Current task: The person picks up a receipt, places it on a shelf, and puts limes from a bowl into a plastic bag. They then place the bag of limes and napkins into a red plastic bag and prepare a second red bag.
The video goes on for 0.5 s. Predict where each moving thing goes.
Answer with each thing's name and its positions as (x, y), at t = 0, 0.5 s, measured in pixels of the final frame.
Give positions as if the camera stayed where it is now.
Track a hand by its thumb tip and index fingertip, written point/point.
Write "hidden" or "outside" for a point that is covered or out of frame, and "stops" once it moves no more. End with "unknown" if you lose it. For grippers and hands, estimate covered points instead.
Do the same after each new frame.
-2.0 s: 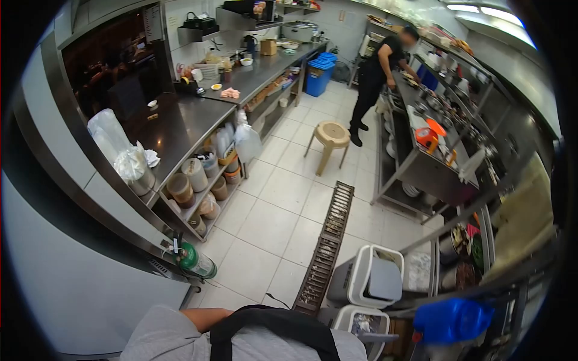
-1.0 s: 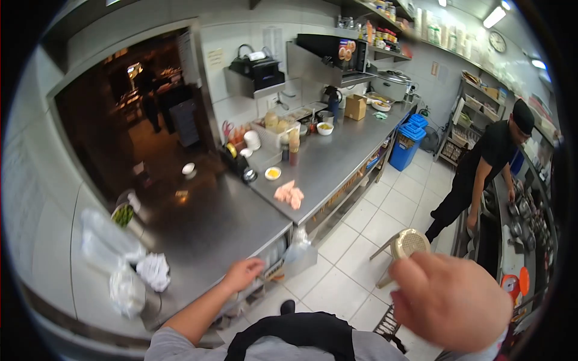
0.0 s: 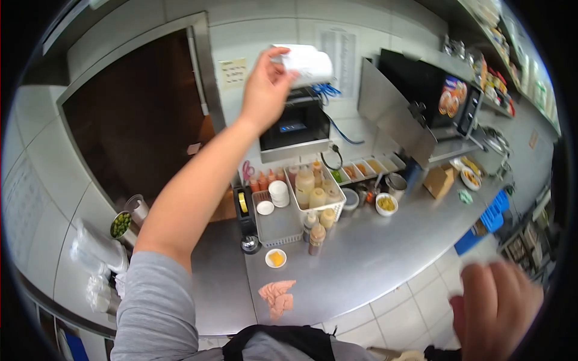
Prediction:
white paper receipt: (305, 65) (181, 135)
left hand: (295, 74)/(287, 52) (111, 121)/(151, 89)
right hand: (448, 283)/(469, 258) (193, 106)/(191, 102)

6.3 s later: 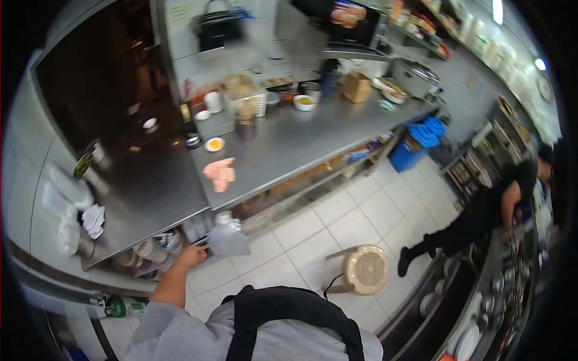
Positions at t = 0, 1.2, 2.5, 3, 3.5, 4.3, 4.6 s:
white paper receipt: hidden hidden hidden hidden (103, 191) (131, 201) (138, 210)
pink cleaning cloth: (219, 173) (213, 163) (176, 162) (176, 162) (176, 162) (201, 161) (204, 161)
left hand: (202, 254)/(204, 255) (146, 216)/(147, 214) (122, 207)/(120, 202) (118, 223)/(118, 217) (109, 202)/(110, 197) (132, 204)/(122, 194) (143, 213)/(136, 205)
right hand: (346, 333)/(347, 332) (210, 178)/(210, 173) (163, 109)/(156, 92) unknown

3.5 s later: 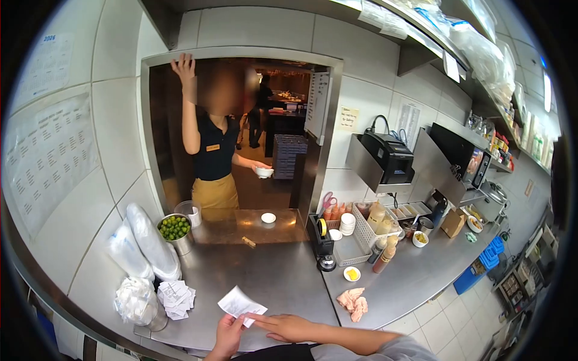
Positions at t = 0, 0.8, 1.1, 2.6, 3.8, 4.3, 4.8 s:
white paper receipt: (242, 305) (268, 320) (261, 323) (238, 335) (179, 298) stops
small clear plastic bag: hidden hidden hidden hidden (116, 238) (332, 319) (335, 318)
left hand: (240, 314)/(241, 309) (268, 322)/(250, 305) (264, 326)/(256, 315) (237, 337)/(232, 326) (162, 228)/(159, 228) (318, 313)/(325, 303) (338, 326)/(331, 322)
right hand: (272, 333)/(255, 319) (349, 320)/(353, 306) (355, 306)/(357, 291) (336, 332)/(333, 320) (332, 328)/(335, 318) (332, 315)/(326, 314) (336, 318)/(334, 318)

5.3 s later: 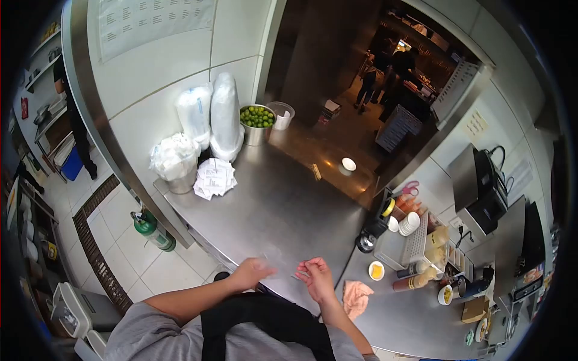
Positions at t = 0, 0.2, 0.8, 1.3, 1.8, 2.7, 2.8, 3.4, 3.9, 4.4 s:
small clear plastic bag: (280, 272) (241, 237) (215, 218) (240, 215) (284, 247) (294, 261) (292, 256) (269, 262) (294, 261) (295, 261)
steel bowl of limes: (256, 120) (256, 120) (259, 122) (297, 196) (313, 226) stops
left hand: (274, 271)/(263, 274) (228, 223)/(216, 223) (194, 215)/(191, 211) (233, 225)/(229, 222) (281, 249)/(276, 248) (281, 252)/(291, 243) (274, 250)/(281, 252) (259, 251)/(265, 253) (281, 257)/(290, 252) (282, 261)/(291, 253)
right hand: (306, 261)/(306, 260) (275, 211)/(276, 209) (257, 140)/(259, 131) (292, 215)/(294, 207) (268, 268)/(287, 255) (302, 262)/(310, 250) (297, 264)/(302, 252) (326, 233)/(325, 222) stops

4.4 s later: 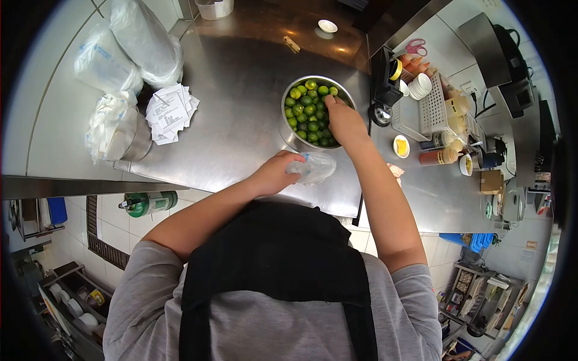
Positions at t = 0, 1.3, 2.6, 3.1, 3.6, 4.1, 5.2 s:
small clear plastic bag: (313, 168) (307, 172) (302, 172) (302, 172) (305, 174) (307, 177) (306, 181)
three small green limes: (332, 106) (303, 172) (299, 174) (300, 173) (302, 174) (304, 178) (307, 180)
pair of green limes: hidden hidden (325, 103) (338, 100) (348, 123) (349, 174) (301, 186)
left hand: (298, 175)/(304, 159) (291, 181)/(304, 153) (289, 184)/(298, 155) (289, 182)/(299, 154) (291, 186)/(303, 157) (293, 191)/(306, 161) (292, 193)/(305, 163)
right hand: (337, 119)/(331, 100) (321, 127)/(329, 109) (321, 106)/(320, 91) (327, 99)/(334, 91) (353, 112)/(348, 101) (354, 164)/(344, 154) (358, 171)/(359, 147)

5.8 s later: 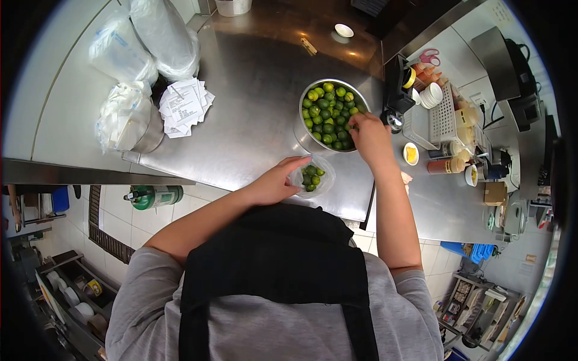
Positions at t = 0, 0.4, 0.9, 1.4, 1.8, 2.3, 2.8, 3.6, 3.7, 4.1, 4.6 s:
pair of green limes: hidden hidden hidden hidden (374, 95) (343, 94) (348, 98) (354, 139) (325, 160) (309, 170) hidden
right hand: (355, 131)/(352, 121) (372, 114)/(370, 104) (351, 102)/(354, 84) (358, 104)/(356, 96) (361, 99)/(359, 90) (351, 97)/(345, 87) (350, 97)/(347, 89) (354, 139)/(347, 120) (332, 165)/(325, 142) (357, 119)/(355, 109) (341, 116)/(344, 109)

